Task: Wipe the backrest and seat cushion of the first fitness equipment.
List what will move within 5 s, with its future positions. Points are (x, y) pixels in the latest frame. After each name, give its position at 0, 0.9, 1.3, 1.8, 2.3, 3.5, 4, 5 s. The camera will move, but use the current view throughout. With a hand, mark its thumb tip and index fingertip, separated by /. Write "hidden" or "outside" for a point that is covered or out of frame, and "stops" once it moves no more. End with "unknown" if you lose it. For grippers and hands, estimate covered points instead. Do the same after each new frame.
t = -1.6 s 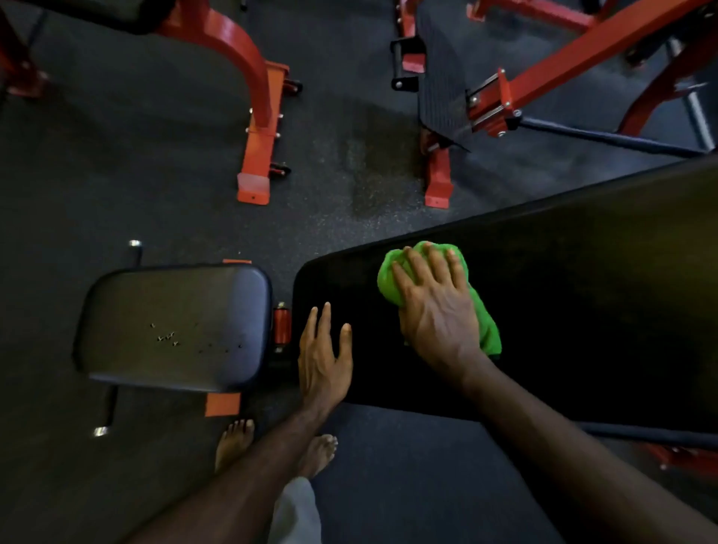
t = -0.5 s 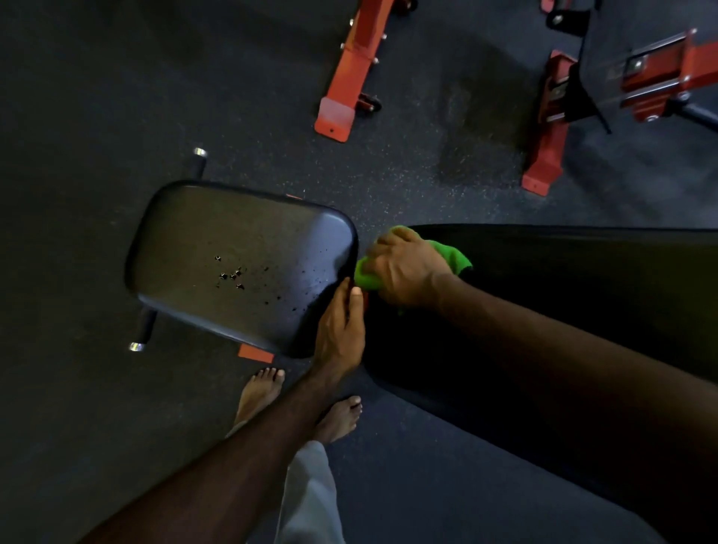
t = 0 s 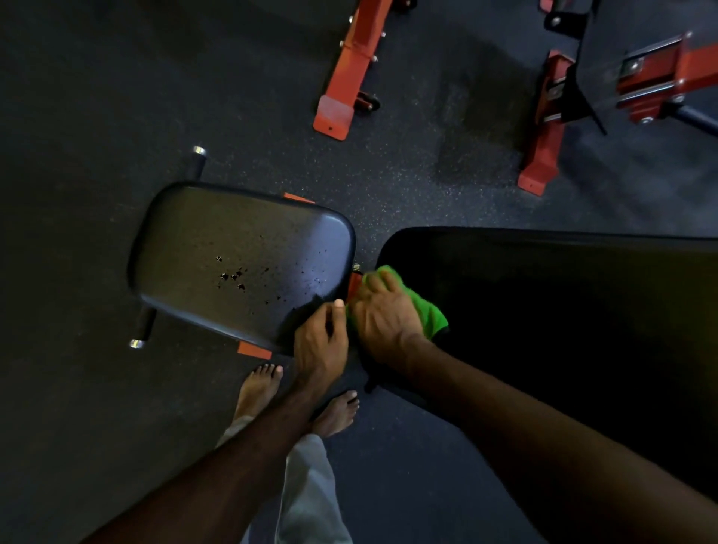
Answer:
green cleaning cloth: (404, 303) (418, 423) (309, 303) (302, 281) (286, 268) (282, 222) (230, 208) (161, 260)
left hand: (336, 304)/(345, 320) (354, 323)/(364, 335) (282, 249)/(293, 252) (176, 218)/(151, 200) (188, 218)/(150, 199) (185, 222)/(150, 201) (142, 214)/(145, 201) (113, 212)/(150, 225)
right hand: (350, 317)/(355, 304) (358, 425)/(373, 402) (311, 294)/(324, 265) (275, 287)/(312, 250) (269, 283)/(278, 240) (250, 230)/(273, 195) (212, 214)/(226, 186) (148, 287)/(148, 245)

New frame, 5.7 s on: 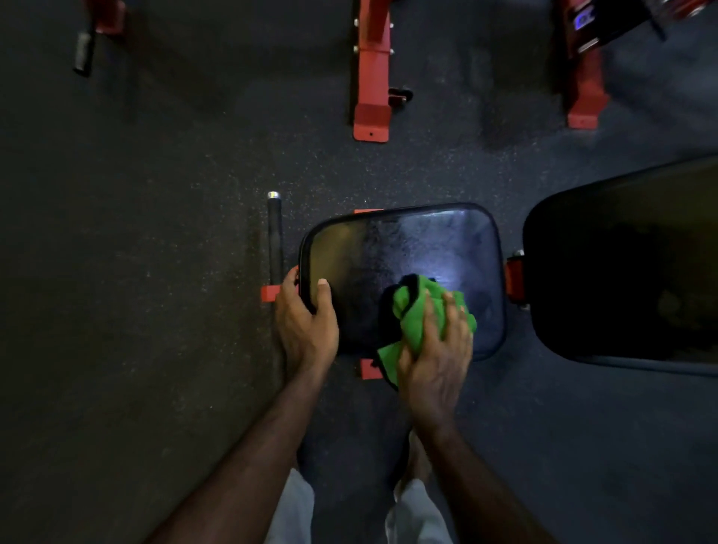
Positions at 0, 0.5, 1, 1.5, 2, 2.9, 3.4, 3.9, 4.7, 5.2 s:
green cleaning cloth: (422, 323) (412, 335) (481, 325) (475, 276) (425, 240) (366, 234) (329, 245) (323, 312) (432, 325) (452, 317)
left hand: (323, 280)/(296, 270) (361, 301)/(332, 269) (396, 310)/(380, 280) (393, 309)/(379, 277) (360, 291)/(341, 260) (306, 294)/(292, 271) (280, 302)/(284, 287) (272, 309)/(284, 295) (335, 295)/(304, 267) (371, 302)/(351, 267)
right hand: (405, 343)/(432, 297) (389, 365)/(405, 309) (467, 327)/(501, 301) (470, 278)/(495, 248) (412, 261)/(417, 215) (335, 248)/(347, 210) (315, 255)/(320, 220) (308, 351)/(300, 298) (418, 339)/(445, 295) (440, 327)/(460, 282)

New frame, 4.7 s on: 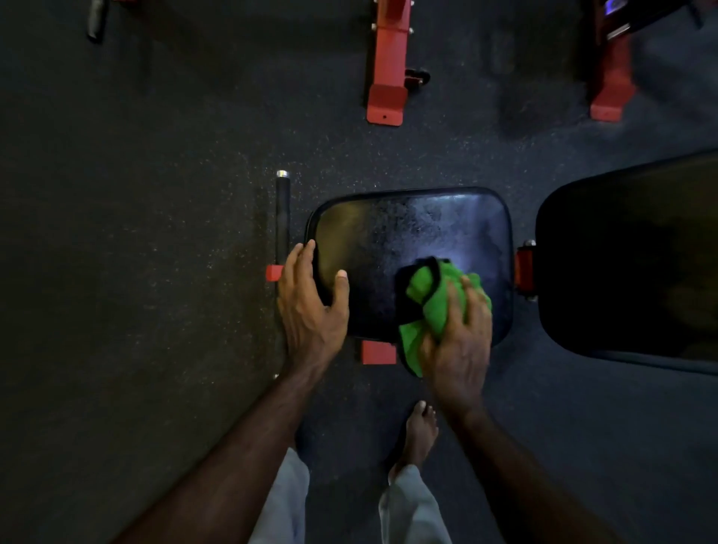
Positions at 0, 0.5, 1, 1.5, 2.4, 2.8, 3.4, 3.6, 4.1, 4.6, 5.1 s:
green cleaning cloth: (438, 308) (459, 302) (477, 251) (478, 218) (437, 213) (406, 208) (349, 225) (350, 216) (323, 253) (325, 307) (377, 311)
left hand: (341, 272)/(311, 242) (378, 281)/(359, 245) (397, 261)/(380, 225) (394, 263)/(380, 227) (395, 262)/(381, 227) (386, 255)/(370, 219) (304, 257)/(298, 238) (295, 254)/(293, 238) (264, 262)/(277, 250) (267, 278)/(284, 266) (300, 286)/(299, 267)
right hand: (422, 321)/(452, 279) (445, 310)/(469, 266) (460, 261)/(491, 227) (471, 221)/(496, 190) (431, 225)/(441, 183) (405, 224)/(416, 183) (350, 250)/(350, 205) (329, 242)/(342, 197) (322, 277)/(324, 232) (323, 343)/(311, 292) (358, 339)/(388, 287)

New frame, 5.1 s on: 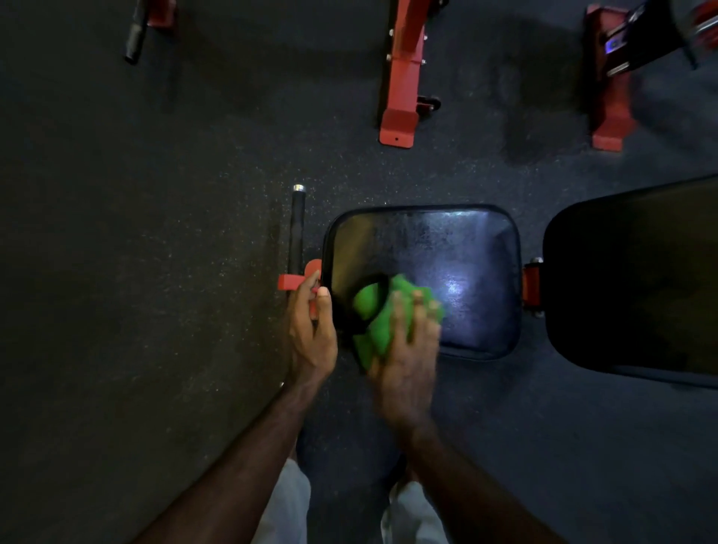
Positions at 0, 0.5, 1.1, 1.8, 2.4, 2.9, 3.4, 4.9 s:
green cleaning cloth: (390, 319) (459, 342) (500, 333) (485, 266) (478, 221) (463, 210) (406, 213) (375, 298)
left hand: (320, 290)/(317, 274) (403, 321)/(396, 289) (413, 308)/(405, 281) (436, 288)/(424, 258) (424, 277)/(417, 248) (421, 271)/(413, 243) (347, 267)/(324, 240) (311, 285)/(303, 261)
right hand: (371, 345)/(402, 295) (449, 361)/(487, 324) (501, 333)/(526, 326) (475, 275)/(501, 239) (468, 228)/(491, 199) (458, 217)/(471, 188) (386, 236)/(408, 199) (362, 326)/(383, 279)

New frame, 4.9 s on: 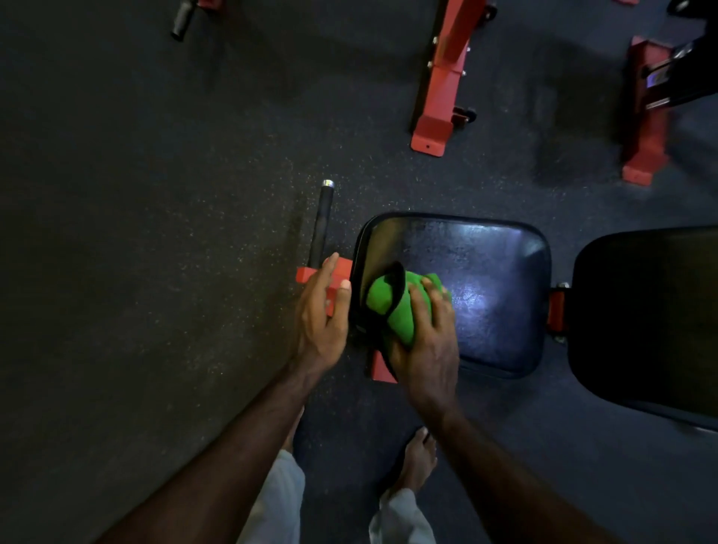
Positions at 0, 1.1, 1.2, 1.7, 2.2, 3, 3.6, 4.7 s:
green cleaning cloth: (402, 303) (512, 324) (524, 315) (522, 257) (480, 232) (420, 212) (380, 250) (508, 371)
left hand: (344, 282)/(337, 256) (436, 304)/(426, 255) (436, 303)/(425, 255) (447, 279)/(435, 232) (443, 272)/(431, 224) (400, 279)/(371, 234) (372, 299)/(348, 273) (475, 364)/(474, 319)
right hand: (385, 329)/(413, 284) (507, 337)/(538, 305) (508, 325)/(544, 304) (514, 270)/(541, 247) (476, 251)/(496, 214) (407, 235)/(428, 198) (377, 278)/(384, 232) (497, 397)/(529, 351)

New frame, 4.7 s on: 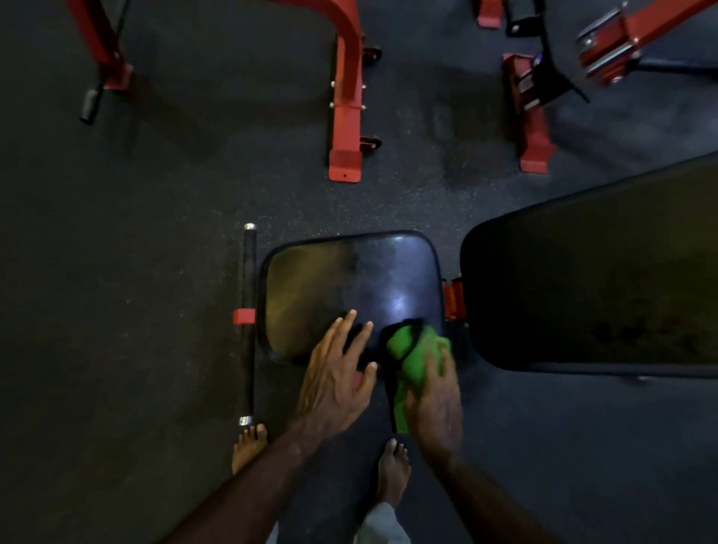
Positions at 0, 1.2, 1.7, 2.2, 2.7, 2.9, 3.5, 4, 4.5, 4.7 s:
green cleaning cloth: (415, 365) outside outside outside (655, 400) (672, 391) outside (696, 301) outside outside
left hand: (373, 365)/(367, 324) outside outside outside (657, 342)/(659, 342) (650, 335)/(655, 336) (574, 346)/(576, 335) (573, 336)/(580, 324) (644, 348)/(604, 285) (650, 354)/(612, 289)
right hand: (411, 391)/(429, 342) outside outside outside (655, 394)/(693, 319) (680, 383)/(715, 314) (683, 279)/(688, 233) (665, 294)/(673, 246) outside (713, 384)/(712, 325)

